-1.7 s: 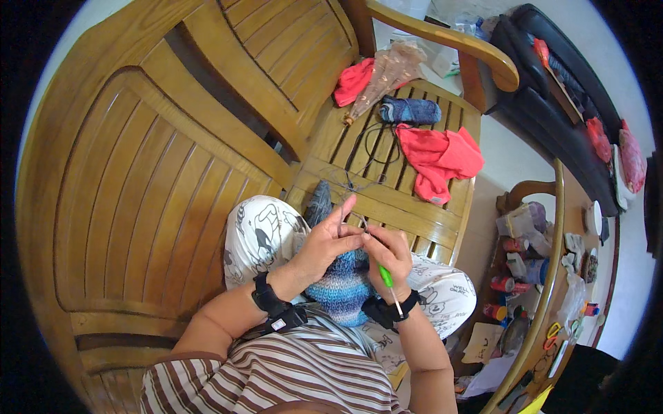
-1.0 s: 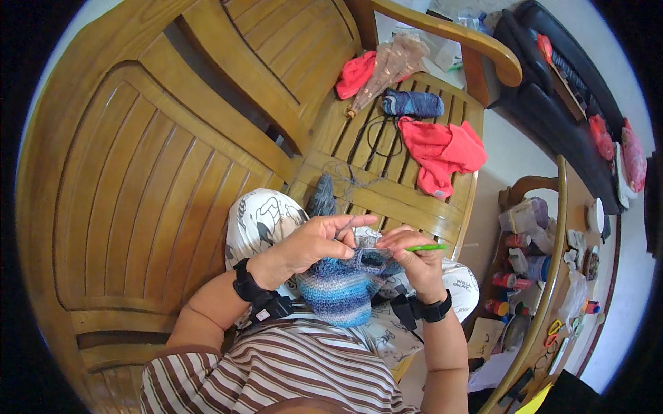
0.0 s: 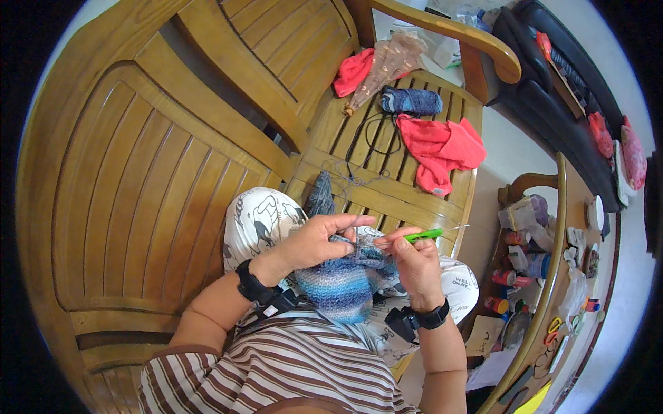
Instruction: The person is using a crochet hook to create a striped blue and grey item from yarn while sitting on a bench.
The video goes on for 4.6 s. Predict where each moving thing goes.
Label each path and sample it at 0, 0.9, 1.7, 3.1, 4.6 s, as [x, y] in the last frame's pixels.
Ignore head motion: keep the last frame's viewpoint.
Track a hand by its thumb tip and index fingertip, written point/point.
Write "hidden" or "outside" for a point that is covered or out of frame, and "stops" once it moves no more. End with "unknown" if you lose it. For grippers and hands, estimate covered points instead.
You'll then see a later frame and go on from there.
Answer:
green-handled crochet hook: [420, 236] [410, 219] [403, 228] [426, 217] [428, 209]
blue-grey yarn strand: [354, 221] [348, 203] [351, 194] [351, 199] [361, 205]
left hand: [352, 254]/[373, 222] [365, 233]/[361, 196] [365, 224]/[361, 181] [368, 239]/[364, 188] [373, 247]/[376, 199]
right hand: [396, 241]/[389, 238] [387, 226]/[388, 216] [375, 246]/[369, 233] [406, 216]/[399, 219] [404, 215]/[403, 220]

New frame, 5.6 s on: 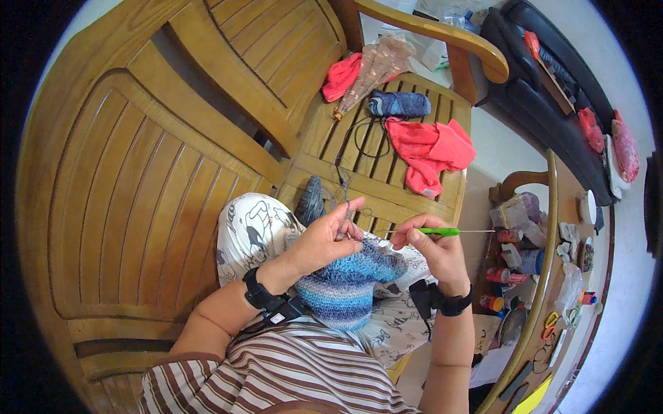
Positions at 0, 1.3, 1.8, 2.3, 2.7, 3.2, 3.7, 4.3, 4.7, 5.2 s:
green-handled crochet hook: [435, 232] [417, 244] [408, 242] [405, 245] [408, 243] [410, 241] [414, 241] [429, 244] [422, 243] [420, 243]
blue-grey yarn strand: [347, 207] [344, 205] [341, 202] [344, 201] [344, 193] [353, 223] [354, 217] [297, 193] [310, 171] [361, 217]
left hand: [361, 248]/[362, 203] [360, 243]/[357, 200] [360, 232]/[356, 196] [351, 217]/[360, 197] [331, 200]/[344, 185] [338, 228]/[355, 187] [356, 220]/[377, 199] [292, 191]/[287, 196] [339, 201]/[349, 176] [359, 211]/[384, 195]
right hand: [408, 233]/[400, 232] [391, 248]/[381, 245] [382, 244]/[372, 241] [379, 243]/[368, 243] [383, 244]/[372, 241] [387, 241]/[375, 238] [391, 244]/[387, 241] [411, 248]/[408, 244] [402, 246]/[400, 242] [399, 246]/[396, 240]

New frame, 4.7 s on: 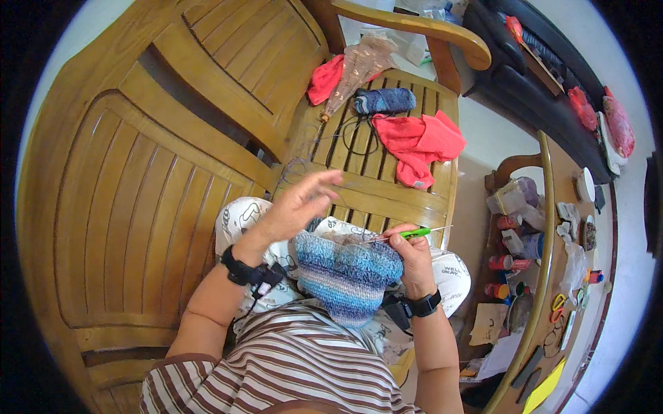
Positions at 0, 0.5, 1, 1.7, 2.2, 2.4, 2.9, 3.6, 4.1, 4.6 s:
green-handled crochet hook: [412, 233] [410, 233] [418, 235] [397, 269] [423, 232] [425, 232] [419, 254] [398, 279] [402, 277] [419, 235]
blue-grey yarn strand: [295, 171] [348, 211] [345, 207] [355, 218] [355, 215] [353, 213] [346, 206] [341, 201] [347, 211] [351, 209]
left hand: [326, 198]/[334, 173] [344, 205]/[370, 188] [351, 231]/[359, 194] [359, 246]/[370, 211] [359, 258]/[371, 212] [359, 258]/[370, 209] [357, 249]/[359, 199] [353, 244]/[347, 190] [355, 246]/[360, 203] [356, 249]/[368, 197]
right hand: [393, 238]/[391, 234] [389, 238]/[386, 232] [396, 236]/[396, 231] [375, 247]/[373, 235] [401, 238]/[398, 232] [401, 239]/[398, 234] [389, 254]/[388, 247] [378, 258]/[375, 255] [372, 260]/[372, 252] [398, 238]/[392, 235]

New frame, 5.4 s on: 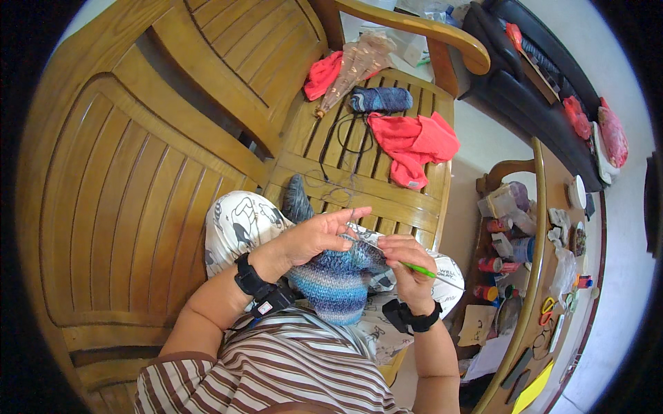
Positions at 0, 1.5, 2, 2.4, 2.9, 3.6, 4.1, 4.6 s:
green-handled crochet hook: [417, 269] [400, 242] [399, 243] [402, 250] [404, 261] [410, 271] [421, 277] [391, 278]
blue-grey yarn strand: [350, 213] [317, 173] [346, 206] [347, 205] [353, 203] [353, 206] [349, 227] [347, 214]
left hand: [352, 247]/[369, 211] [308, 168]/[312, 162] [347, 206]/[373, 190] [339, 216]/[364, 207] [363, 245]/[359, 196] [367, 249]/[364, 202] [344, 268]/[367, 231] [358, 254]/[360, 200]
right hand: [384, 260]/[385, 251] [372, 246]/[368, 237] [372, 247]/[367, 238] [377, 249]/[372, 238] [377, 251]/[378, 240] [382, 254]/[382, 246] [394, 276]/[390, 271] [372, 257]/[373, 243]

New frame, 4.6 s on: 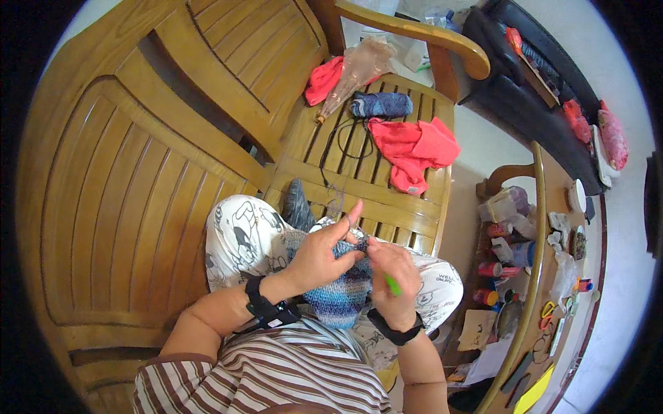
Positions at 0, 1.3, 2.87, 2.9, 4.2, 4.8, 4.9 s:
green-handled crochet hook: [392, 284] [417, 241] [398, 255] [377, 272] [410, 254] [420, 255] [415, 250]
blue-grey yarn strand: [348, 219] [339, 213] [338, 220] [337, 222] [349, 226] [351, 227] [355, 232]
left hand: [359, 259]/[361, 205] [347, 255]/[352, 204] [351, 250]/[352, 207] [350, 251]/[350, 207] [356, 265]/[368, 223] stops
right hand: [373, 262]/[374, 249] [394, 244]/[386, 241] [373, 249]/[370, 242] [367, 253]/[363, 243] [406, 250]/[394, 248] stops

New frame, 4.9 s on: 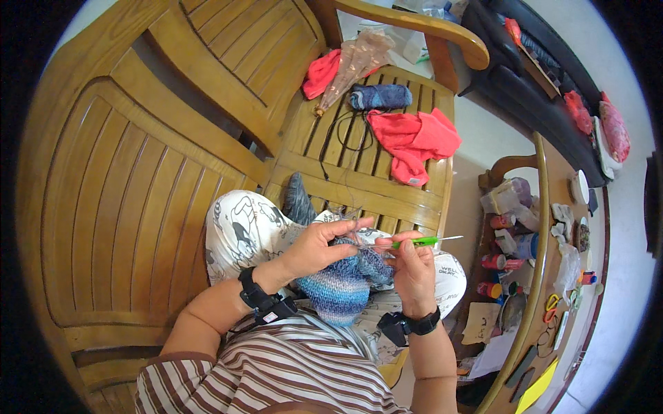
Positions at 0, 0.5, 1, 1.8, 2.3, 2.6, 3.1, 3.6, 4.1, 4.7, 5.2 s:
green-handled crochet hook: [416, 242] [378, 269] [417, 274] [385, 267] [404, 227] [421, 261] [408, 238] [494, 280] [472, 255] [430, 212] [396, 233]
striped blue and grey crochet piece: [338, 284] [339, 281] [332, 283] [339, 282] [341, 277] [349, 287] [347, 282] [400, 299] [519, 323] [366, 287] [350, 299]
blue-grey yarn strand: [355, 225] [336, 213] [345, 212] [340, 213] [338, 216] [282, 150] [344, 232] [287, 207] [274, 138] [329, 172] [338, 247]
left hand: [355, 255]/[366, 215] [356, 241]/[349, 197] [352, 248]/[360, 208] [348, 232]/[353, 205] [325, 204]/[334, 212] [275, 141]/[279, 140] [344, 230]/[366, 202] [279, 208]/[280, 213] [244, 118]/[242, 106] [365, 300]/[375, 207] [344, 249]/[347, 255]
right hand: [406, 243]/[396, 238] [367, 242]/[363, 233] [383, 262]/[383, 255] [364, 247]/[363, 235] [390, 231]/[381, 230] [412, 272]/[401, 271] [400, 239]/[388, 238] [488, 297]/[479, 298] [596, 312]/[595, 300] [422, 217]/[405, 218] [382, 240]/[369, 240]

